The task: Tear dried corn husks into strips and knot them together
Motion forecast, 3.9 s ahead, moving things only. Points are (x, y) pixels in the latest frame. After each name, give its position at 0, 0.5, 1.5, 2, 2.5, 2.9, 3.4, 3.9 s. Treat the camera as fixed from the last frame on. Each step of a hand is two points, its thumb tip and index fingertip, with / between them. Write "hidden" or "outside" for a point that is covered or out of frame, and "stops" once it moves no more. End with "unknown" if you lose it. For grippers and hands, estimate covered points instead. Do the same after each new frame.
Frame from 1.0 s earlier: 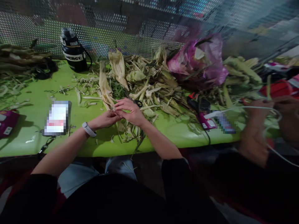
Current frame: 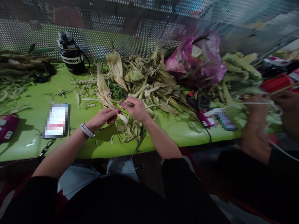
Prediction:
knotted corn husk strips: (118, 113) (114, 103) (111, 105) (114, 105) (112, 103) (114, 104) (114, 106) (116, 106)
left hand: (119, 110)/(121, 117) (116, 106)/(119, 103) (108, 100)/(117, 97) (113, 105)/(119, 97) (110, 102)/(116, 97) (113, 103)/(117, 102) (115, 105)/(114, 104) (115, 106)/(114, 106)
right hand: (119, 103)/(126, 110) (129, 99)/(131, 97) (114, 113)/(114, 113) (113, 108)/(115, 112) (118, 102)/(118, 108) (120, 97)/(123, 106) (119, 99)/(123, 107) (124, 95)/(128, 103)

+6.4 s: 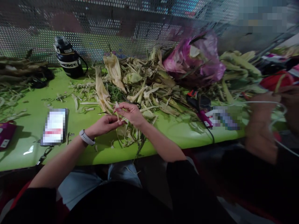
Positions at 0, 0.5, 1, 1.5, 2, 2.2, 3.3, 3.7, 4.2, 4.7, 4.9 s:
knotted corn husk strips: (119, 118) (117, 112) (121, 115) (121, 113) (115, 108) (114, 109) (111, 107) (112, 110) (113, 113) (119, 107) (116, 107)
left hand: (124, 124)/(119, 127) (114, 109)/(114, 104) (114, 109)/(112, 105) (114, 111)/(116, 116) (116, 112)/(115, 104) (116, 112)/(114, 110) (114, 111)/(112, 110) (114, 111)/(112, 113) (114, 114)/(115, 115) (93, 98)/(96, 101) (110, 105)/(113, 112)
right hand: (117, 108)/(116, 110) (118, 112)/(118, 109) (121, 115)/(120, 115) (121, 112)/(119, 111) (119, 107)/(122, 110) (117, 110)/(120, 112) (126, 101)/(128, 101) (115, 117)/(119, 122) (120, 112)/(124, 116) (123, 102)/(123, 105) (120, 104)/(121, 107)

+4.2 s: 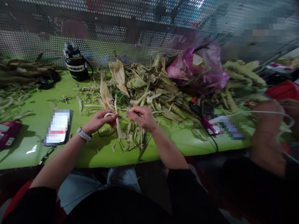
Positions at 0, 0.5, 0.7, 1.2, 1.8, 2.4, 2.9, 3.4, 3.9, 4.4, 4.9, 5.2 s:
knotted corn husk strips: (116, 116) (123, 111) (120, 110) (118, 115) (118, 120) (121, 120) (119, 117) (118, 116) (120, 114) (118, 113) (115, 109) (112, 107)
left hand: (118, 117)/(118, 118) (98, 100)/(100, 104) (114, 108)/(116, 115) (121, 119)/(122, 120) (124, 124)/(121, 127) (121, 122)/(122, 124) (120, 118)/(120, 119) (119, 116)/(119, 117) (121, 118)/(121, 123) (119, 116)/(119, 118) (113, 110)/(115, 110) (111, 108)/(112, 107)
right hand: (124, 115)/(127, 120) (126, 106)/(127, 109) (123, 108)/(124, 111) (122, 108)/(124, 113) (118, 115)/(118, 113) (123, 113)/(121, 113) (124, 105)/(125, 114) (123, 108)/(124, 113) (122, 110)/(122, 112) (120, 112)/(125, 115) (134, 101)/(136, 102) (114, 121)/(117, 115)

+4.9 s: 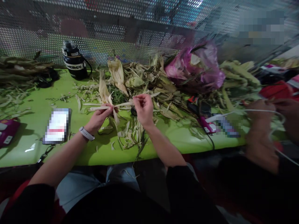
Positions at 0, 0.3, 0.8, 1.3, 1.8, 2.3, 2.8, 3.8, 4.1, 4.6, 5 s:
knotted corn husk strips: (114, 108) (111, 106) (110, 107) (114, 110) (115, 110) (112, 108) (115, 116) (117, 110) (112, 107) (115, 110) (117, 112)
left hand: (112, 109)/(114, 109) (110, 107)/(111, 106) (111, 107)/(111, 106) (115, 113)/(116, 112) (118, 116)/(116, 111) (113, 110)/(110, 109) (117, 121)/(117, 119) (117, 113)/(116, 109) (114, 108)/(111, 106) (117, 113)/(114, 109) (117, 116)/(119, 110)
right hand: (133, 99)/(134, 101) (113, 120)/(116, 113) (115, 117)/(114, 117) (118, 112)/(122, 111) (117, 112)/(122, 110) (120, 112)/(118, 110) (117, 113)/(116, 115) (119, 110)/(121, 110) (117, 111)/(120, 105) (118, 114)/(116, 113) (119, 109)/(120, 111)

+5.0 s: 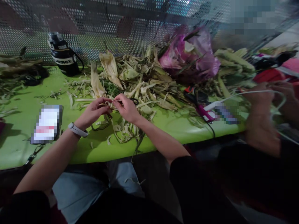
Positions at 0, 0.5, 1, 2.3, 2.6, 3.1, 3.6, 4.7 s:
knotted corn husk strips: (111, 104) (109, 102) (107, 99) (111, 102) (110, 100) (110, 100) (111, 100) (119, 116)
left hand: (111, 108)/(112, 102) (112, 104)/(111, 101) (110, 103)/(108, 99) (112, 106)/(107, 104) (111, 105)/(107, 102) (112, 105)/(107, 102) (113, 106)/(108, 103) (120, 119)/(122, 122)

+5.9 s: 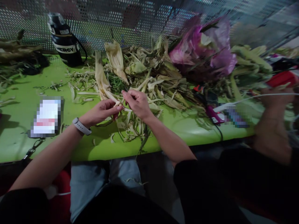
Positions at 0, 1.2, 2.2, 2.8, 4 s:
knotted corn husk strips: (120, 105) (110, 93) (118, 109) (121, 112) (113, 94)
left hand: (125, 108)/(121, 112) (115, 95)/(114, 93) (124, 113)/(126, 119) (124, 112)/(123, 116) (114, 94)/(115, 93)
right hand: (121, 92)/(129, 104) (118, 97)/(121, 106) (115, 103)/(113, 104) (123, 90)/(121, 100) (111, 107)/(115, 110)

